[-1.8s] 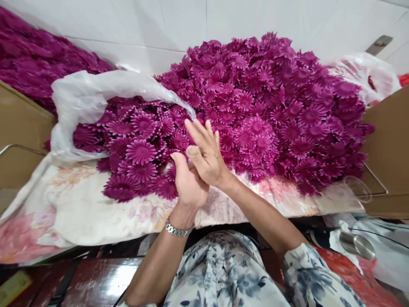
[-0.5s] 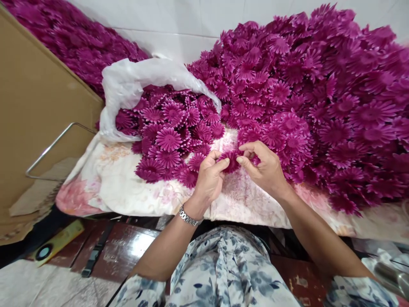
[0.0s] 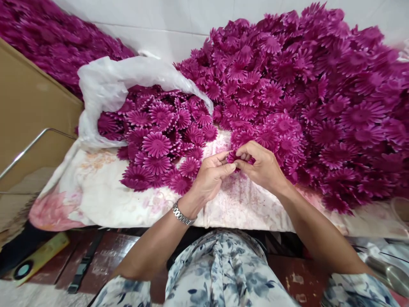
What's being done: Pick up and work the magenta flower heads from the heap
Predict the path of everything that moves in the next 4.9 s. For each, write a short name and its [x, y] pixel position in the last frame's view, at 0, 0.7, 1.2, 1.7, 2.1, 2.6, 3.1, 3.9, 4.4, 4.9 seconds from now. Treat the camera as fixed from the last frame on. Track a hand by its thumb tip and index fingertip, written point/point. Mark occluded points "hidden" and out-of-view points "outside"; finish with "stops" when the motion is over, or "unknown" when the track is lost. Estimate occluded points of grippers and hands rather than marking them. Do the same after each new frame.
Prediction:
small stack of magenta flower heads: [234, 160] [232, 161] [227, 159] [231, 163] [229, 161] [229, 163] [229, 167] [229, 164] [227, 167] [228, 163]
left hand: [239, 166]/[235, 153] [230, 162]/[231, 154] [227, 160]/[227, 154] stops
right hand: [236, 160]/[238, 160] [240, 155]/[238, 158] [266, 133]/[267, 126] [242, 150]/[242, 155] [237, 158]/[240, 153] [274, 128]/[273, 127] [229, 161]/[232, 165] [245, 147]/[245, 152] [227, 163]/[230, 167] [240, 155]/[245, 146]

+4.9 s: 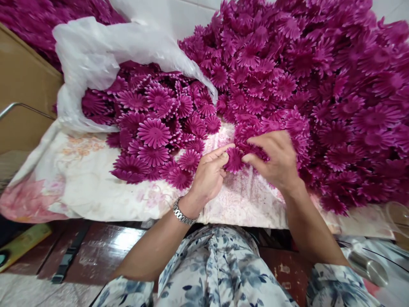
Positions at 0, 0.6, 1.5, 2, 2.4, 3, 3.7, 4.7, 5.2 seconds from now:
left hand: [234, 156]/[236, 145] [234, 157]/[237, 146] [237, 158]/[239, 148] [236, 156]/[238, 148] [234, 156]/[237, 147] [235, 157]/[238, 147] [240, 155]/[242, 150] [244, 163]/[243, 158] [246, 168]/[249, 157]
right hand: [248, 152]/[253, 142] [266, 142]/[277, 127] [239, 155]/[243, 160] [234, 160]/[238, 159] [275, 136]/[283, 124] [268, 140]/[273, 132] [244, 153]/[245, 158] [288, 132]/[287, 134] [238, 162]/[241, 160]

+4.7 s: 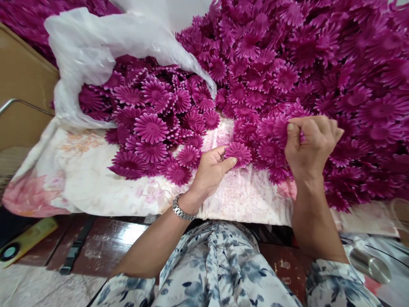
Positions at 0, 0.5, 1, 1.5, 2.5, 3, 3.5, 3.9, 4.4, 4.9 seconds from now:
small stack of magenta flower heads: [238, 154] [237, 159] [238, 157] [238, 160] [235, 164] [235, 162] [230, 161] [236, 158] [234, 158] [238, 162]
left hand: [242, 159]/[241, 153] [243, 164]/[247, 152] [241, 160]/[236, 163] [240, 159]/[237, 158] [242, 164]/[239, 160] [237, 161]/[232, 158] [235, 158]/[229, 157] [228, 155]/[230, 146] [232, 155]/[231, 164] [238, 162]/[239, 162]
right hand: [288, 125]/[287, 128] [236, 158]/[239, 156] [241, 153]/[242, 158] [235, 157]/[240, 160] [239, 155]/[238, 161] [242, 155]/[239, 159] [236, 161]/[239, 159] [247, 153]/[242, 140] [240, 162]/[238, 142] [241, 157]/[243, 159]

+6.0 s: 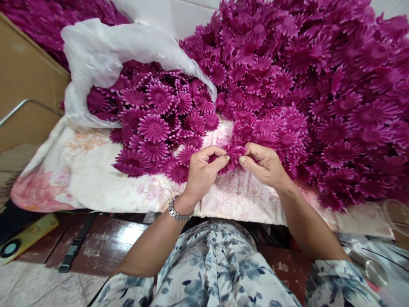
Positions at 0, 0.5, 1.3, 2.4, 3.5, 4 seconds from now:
small stack of magenta flower heads: [233, 157] [230, 157] [226, 154] [242, 158] stops
magenta flower head: hidden [242, 156] [243, 149] [267, 142] hidden hidden
left hand: [229, 158]/[229, 162] [222, 156]/[222, 159] [222, 154]/[223, 160] [222, 144]/[226, 149] [240, 157]/[239, 159] [235, 156]/[233, 157]
right hand: [238, 159]/[246, 166] [247, 154]/[253, 162] [253, 140]/[239, 152] [269, 136]/[271, 148] [261, 148]/[250, 163] [251, 154]/[252, 161]

